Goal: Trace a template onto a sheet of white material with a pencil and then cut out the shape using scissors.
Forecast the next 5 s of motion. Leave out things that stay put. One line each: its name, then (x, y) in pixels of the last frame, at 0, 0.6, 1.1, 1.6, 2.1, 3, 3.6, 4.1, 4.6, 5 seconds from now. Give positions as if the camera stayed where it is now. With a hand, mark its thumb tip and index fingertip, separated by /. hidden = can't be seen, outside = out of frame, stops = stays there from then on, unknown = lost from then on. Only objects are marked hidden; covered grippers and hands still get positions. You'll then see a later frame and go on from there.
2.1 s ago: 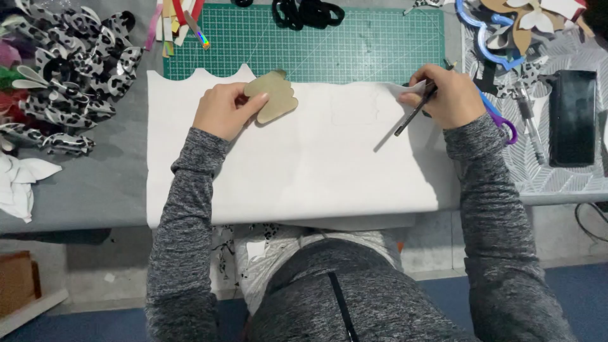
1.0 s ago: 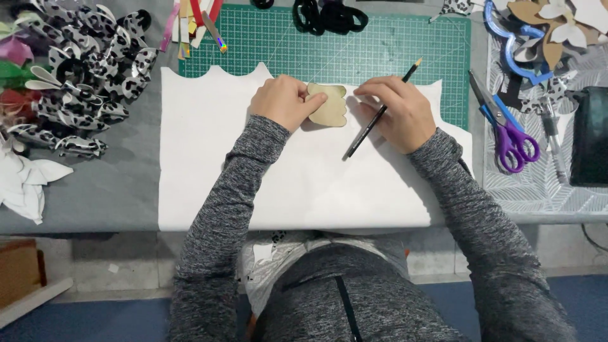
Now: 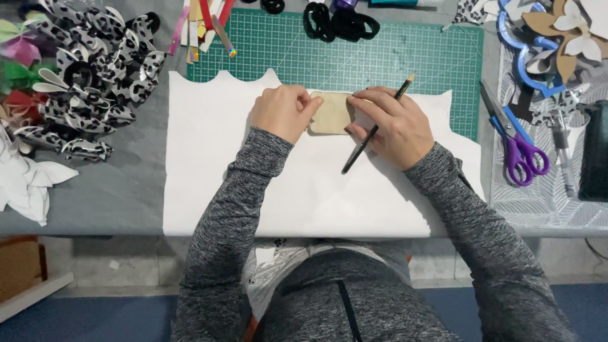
black pencil: (378, 123) (377, 124) (376, 124) (374, 122) (385, 42) (365, 59) (367, 60) (371, 69) (378, 81) (382, 81)
left hand: (320, 100)/(308, 112) (320, 99)/(304, 109) (320, 99)/(303, 105) (349, 140)/(340, 107) (360, 150)/(342, 112) (360, 149)/(343, 111) (359, 150)/(346, 110) (357, 149)/(346, 115) (356, 149)/(350, 111) (357, 148)/(351, 105)
right hand: (352, 127)/(353, 99) (354, 126)/(353, 97) (352, 127)/(352, 98) (356, 126)/(348, 99) (345, 71)/(350, 59) (326, 83)/(341, 74) (326, 81)/(340, 73) (328, 81)/(346, 73) (334, 84)/(354, 78) (338, 84)/(359, 78)

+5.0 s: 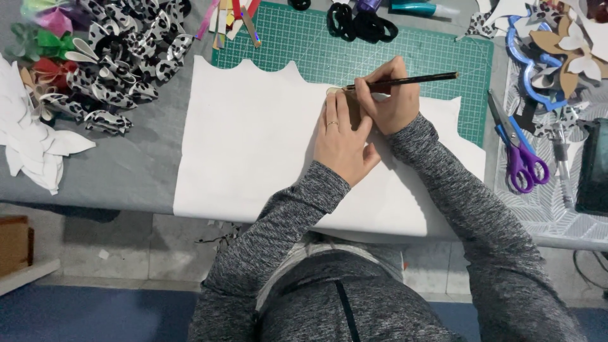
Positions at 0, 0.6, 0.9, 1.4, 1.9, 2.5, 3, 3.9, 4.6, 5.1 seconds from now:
black pencil: (399, 81) (412, 86) (417, 85) (425, 84) (446, 58) (431, 61) (432, 60) (434, 64) (441, 93) (437, 95)
left hand: (368, 145)/(366, 103) (368, 145)/(365, 105) (368, 145)/(364, 108) (368, 147)/(363, 110) (352, 129)/(362, 108) (350, 121)/(364, 105) (349, 120)/(362, 106) (349, 118)/(362, 107) (355, 120)/(368, 101) (356, 121)/(369, 101)
right hand: (356, 80)/(377, 76) (371, 82)/(389, 80) (376, 81)/(394, 80) (385, 79)/(401, 81) (397, 70)/(414, 63) (382, 82)/(399, 78) (386, 79)/(402, 74) (385, 76)/(403, 71) (396, 90)/(411, 90) (392, 93)/(407, 93)

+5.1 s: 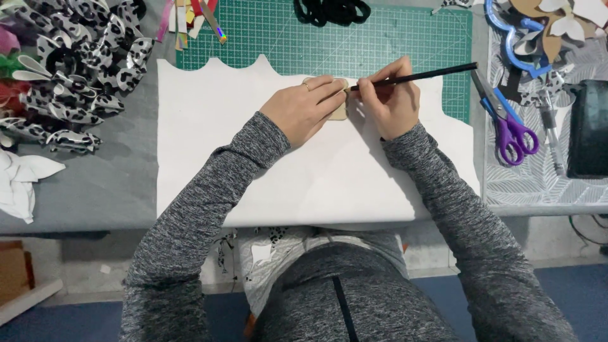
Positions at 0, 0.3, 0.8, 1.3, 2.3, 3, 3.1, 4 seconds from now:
left hand: (331, 114)/(342, 91) (329, 113)/(341, 92) (328, 113)/(341, 92) (327, 114)/(341, 92) (330, 114)/(342, 97) (330, 121)/(342, 109) stops
right hand: (365, 80)/(380, 78) (365, 79)/(379, 80) (366, 82)/(380, 82) (368, 82)/(383, 81) (363, 89)/(378, 87) (365, 88)/(379, 86) (365, 89)/(379, 87) (375, 86)/(388, 83)

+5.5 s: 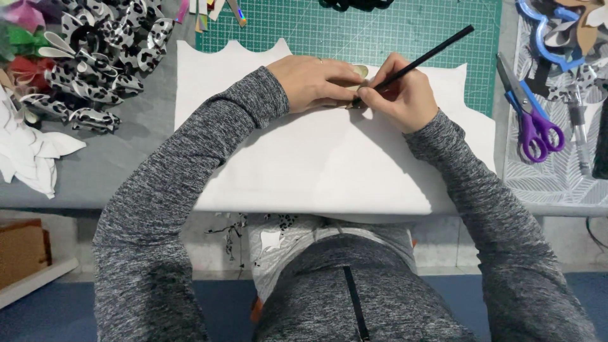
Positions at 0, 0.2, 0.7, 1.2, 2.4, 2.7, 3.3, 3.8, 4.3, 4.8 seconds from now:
black pencil: (412, 66) (420, 64) (430, 60) (434, 59) (361, 45) (371, 44) (376, 42) (380, 42) (385, 39) (385, 37)
left hand: (343, 104)/(359, 95) (341, 102)/(357, 95) (333, 93)/(360, 97) (334, 92)/(361, 97) (385, 139)/(366, 97) (388, 138)/(368, 99) (392, 143)/(370, 100) (393, 146)/(369, 98) (393, 145)/(370, 97) (393, 144)/(370, 103)
right hand: (364, 91)/(378, 85) (372, 89)/(387, 84) (381, 80)/(397, 78) (384, 77)/(402, 73) (339, 80)/(348, 59) (341, 84)/(353, 67) (341, 85)/(352, 68) (340, 80)/(352, 64) (344, 73)/(358, 56) (344, 71)/(357, 55)

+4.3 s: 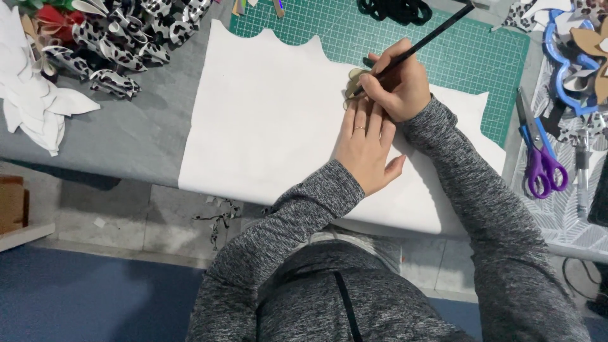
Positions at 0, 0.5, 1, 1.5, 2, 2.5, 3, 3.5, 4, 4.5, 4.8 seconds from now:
beige scalloped cardboard template: (365, 93) (365, 93) (365, 93) (365, 93) (365, 93) (368, 96) (364, 94) (303, 73) (307, 85) stops
black pencil: (410, 51) (411, 50) (415, 48) (417, 48) (424, 45) (545, 101) (519, 128) (481, 123) (378, 104) (358, 111) (360, 111)
left hand: (400, 156)/(386, 106) (400, 155)/(384, 111) (401, 156)/(384, 113) (402, 154)/(386, 113) (403, 154)/(388, 113) (366, 99)/(343, 54) (364, 97)/(355, 56) (299, 50)/(291, 50) (308, 66)/(295, 65) (304, 70)/(283, 47) (303, 69)/(282, 46)
right hand: (365, 78)/(381, 64) (365, 76)/(381, 63) (368, 70)/(386, 56) (370, 69)/(387, 57) (375, 61)/(392, 55) (489, 80)/(509, 74) (471, 105)/(487, 103) (459, 89)/(472, 77) (362, 84)/(351, 69) (330, 110)/(327, 86) (332, 111)/(329, 86)

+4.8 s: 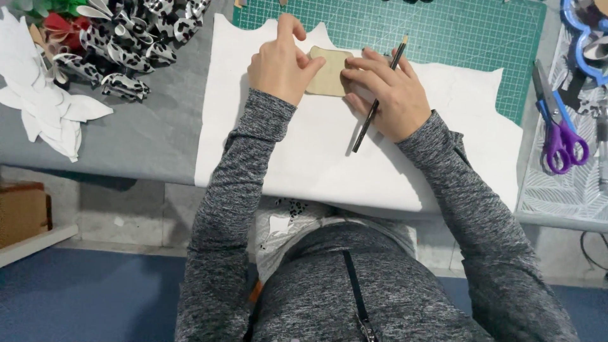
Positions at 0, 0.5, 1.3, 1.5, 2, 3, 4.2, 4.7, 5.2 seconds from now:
black pencil: (381, 95) (393, 86) (390, 84) (383, 89) (382, 90) (379, 90) (345, 23) (344, 26) (331, 33)
left hand: (320, 57)/(299, 34) (319, 57)/(300, 36) (321, 58)/(300, 34) (321, 58)/(300, 35) (320, 55)/(298, 30) (332, 93)/(332, 70) (373, 108)/(342, 59) (373, 107)/(345, 63) (373, 107)/(348, 64)
right hand: (351, 97)/(348, 72) (365, 83)/(363, 59) (362, 80)/(360, 57) (354, 88)/(353, 63) (353, 92)/(353, 65) (352, 91)/(351, 65) (338, 17)/(351, 13) (341, 19)/(348, 17) (338, 20)/(345, 8)

